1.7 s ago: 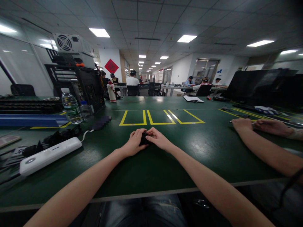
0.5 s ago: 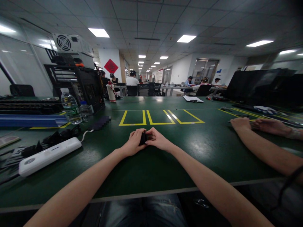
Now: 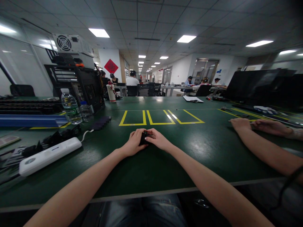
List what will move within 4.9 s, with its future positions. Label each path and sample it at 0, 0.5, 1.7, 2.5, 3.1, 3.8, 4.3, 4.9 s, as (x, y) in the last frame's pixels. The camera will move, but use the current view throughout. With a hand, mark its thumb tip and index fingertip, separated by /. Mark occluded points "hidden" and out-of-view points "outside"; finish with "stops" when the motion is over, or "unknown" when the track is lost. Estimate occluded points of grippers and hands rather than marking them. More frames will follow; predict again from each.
black computer mouse: (143, 139) (143, 138) (143, 139) (144, 139) (142, 135) (91, 159) (91, 153) (147, 139)
left hand: (147, 145)/(148, 132) (147, 145)/(148, 132) (147, 145)/(148, 132) (147, 144)/(148, 131) (148, 139)/(144, 129) (93, 166)/(99, 146) unknown
right hand: (146, 139)/(146, 133) (147, 138)/(146, 134) (146, 140)/(146, 134) (150, 136)/(147, 133) (149, 143)/(150, 135) (95, 165)/(98, 153) (95, 157)/(96, 147) (151, 143)/(149, 135)

